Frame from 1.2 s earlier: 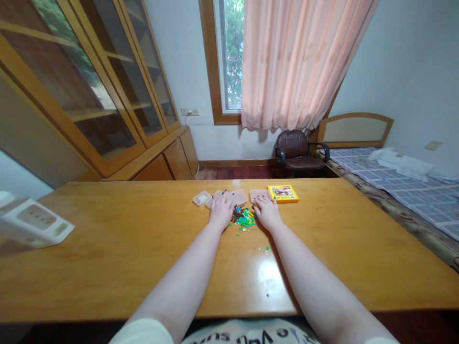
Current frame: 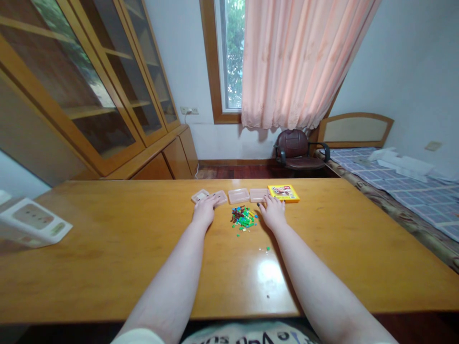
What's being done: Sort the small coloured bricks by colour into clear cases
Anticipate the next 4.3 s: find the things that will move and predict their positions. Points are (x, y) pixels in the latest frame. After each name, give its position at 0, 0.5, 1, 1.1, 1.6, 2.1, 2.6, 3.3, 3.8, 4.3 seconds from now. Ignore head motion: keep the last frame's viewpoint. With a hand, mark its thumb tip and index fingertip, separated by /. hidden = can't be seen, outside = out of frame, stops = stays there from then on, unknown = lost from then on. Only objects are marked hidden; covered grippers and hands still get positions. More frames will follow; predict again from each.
left hand: (213, 206)/(221, 198) (222, 209)/(224, 199) (228, 210)/(226, 198) (228, 210)/(227, 198) (227, 207)/(223, 196) (226, 208)/(222, 196) (225, 203)/(221, 193) (234, 208)/(235, 196) (233, 205)/(232, 193) (229, 200)/(224, 191)
right hand: (260, 204)/(264, 197) (263, 204)/(269, 195) (258, 206)/(262, 196) (257, 206)/(260, 197) (265, 204)/(276, 197) (263, 204)/(273, 196) (263, 203)/(271, 193) unknown

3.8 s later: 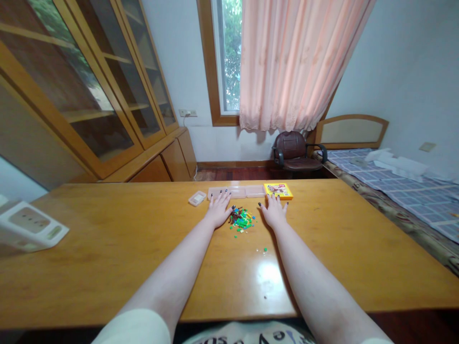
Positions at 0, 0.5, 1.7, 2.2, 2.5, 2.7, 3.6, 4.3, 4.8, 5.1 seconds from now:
left hand: (231, 206)/(230, 194) (227, 202)/(222, 192) (209, 200)/(206, 190) (253, 225)/(250, 209) (270, 250)/(262, 221) (259, 222)/(253, 208) (245, 215)/(244, 210) (251, 225)/(250, 210) (245, 216)/(244, 216) (240, 209)/(240, 211)
right hand: (262, 203)/(268, 195) (263, 203)/(268, 195) (264, 202)/(268, 195) (266, 198)/(265, 194) (266, 198)/(266, 194) (262, 200)/(264, 194) (249, 206)/(246, 202) (251, 202)/(248, 197) stops

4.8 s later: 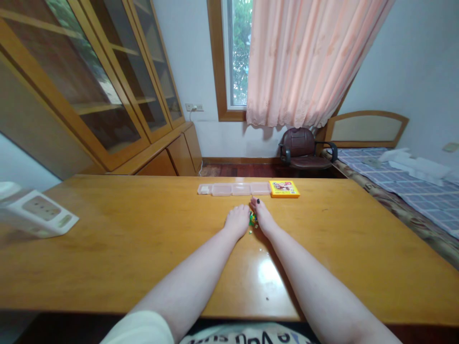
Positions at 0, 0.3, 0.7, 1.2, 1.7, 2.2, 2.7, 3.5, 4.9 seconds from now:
pile of small coloured bricks: (251, 219) (248, 219) (247, 218) (254, 223) (253, 219) (249, 216) (239, 219) (235, 217) (240, 217)
left hand: (249, 213)/(247, 213) (244, 207)/(244, 208) (244, 214)/(236, 202) (263, 234)/(260, 215) (256, 222)/(255, 217) (250, 216)/(247, 215) (237, 202)/(236, 206) (233, 209)/(221, 199) (243, 216)/(240, 202)
right hand: (256, 199)/(250, 197) (258, 197)/(252, 196) (256, 199)/(251, 197) (266, 197)/(261, 198) (261, 197)/(254, 200) (259, 197)/(252, 200) (261, 196)/(254, 200) (261, 196)/(255, 200) (257, 199)/(249, 199)

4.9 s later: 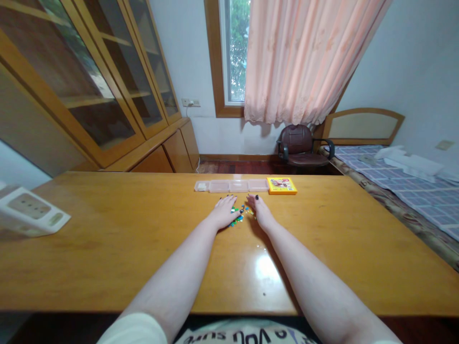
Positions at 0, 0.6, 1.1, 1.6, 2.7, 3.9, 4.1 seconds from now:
pile of small coloured bricks: (237, 214) (241, 217) (239, 219) (240, 214) (240, 219) (242, 223) (242, 223)
left hand: (241, 212)/(237, 199) (244, 211)/(243, 199) (239, 215)/(240, 200) (242, 225)/(242, 203) (240, 223)/(240, 205) (232, 206)/(232, 211) (232, 205)/(234, 211)
right hand: (255, 196)/(247, 195) (261, 193)/(254, 195) (245, 207)/(244, 197) (239, 221)/(239, 202) (237, 235)/(237, 203) (245, 211)/(240, 213) (244, 210)/(239, 212)

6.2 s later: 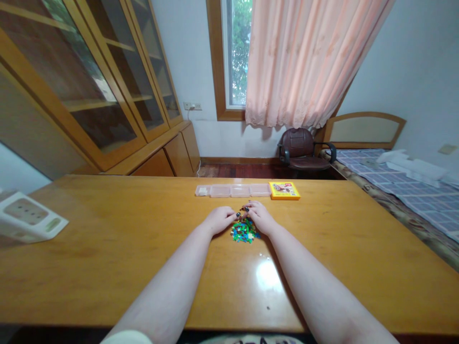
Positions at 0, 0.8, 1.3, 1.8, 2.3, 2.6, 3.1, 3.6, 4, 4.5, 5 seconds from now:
left hand: (238, 216)/(236, 222) (238, 216)/(241, 215) (239, 217)/(243, 214) (240, 220)/(245, 213) (238, 219)/(241, 218) (240, 223)/(241, 221) (238, 217)/(240, 217) (242, 224)/(247, 220) (240, 222)/(244, 220) (240, 221)/(242, 221) (241, 224)/(246, 220)

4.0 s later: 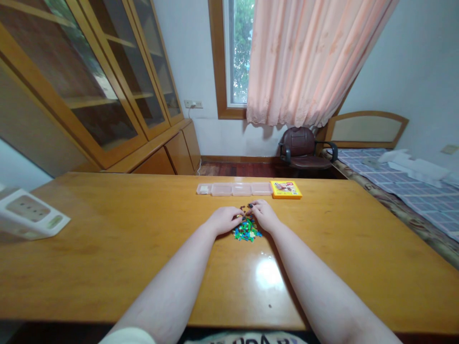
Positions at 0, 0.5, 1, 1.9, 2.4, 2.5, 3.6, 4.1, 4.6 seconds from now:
left hand: (242, 220)/(245, 218) (241, 220)/(243, 220) (243, 222)/(248, 218) (242, 221)/(242, 221) (240, 214)/(239, 217) (239, 212)/(239, 217) (243, 218)/(240, 223) stops

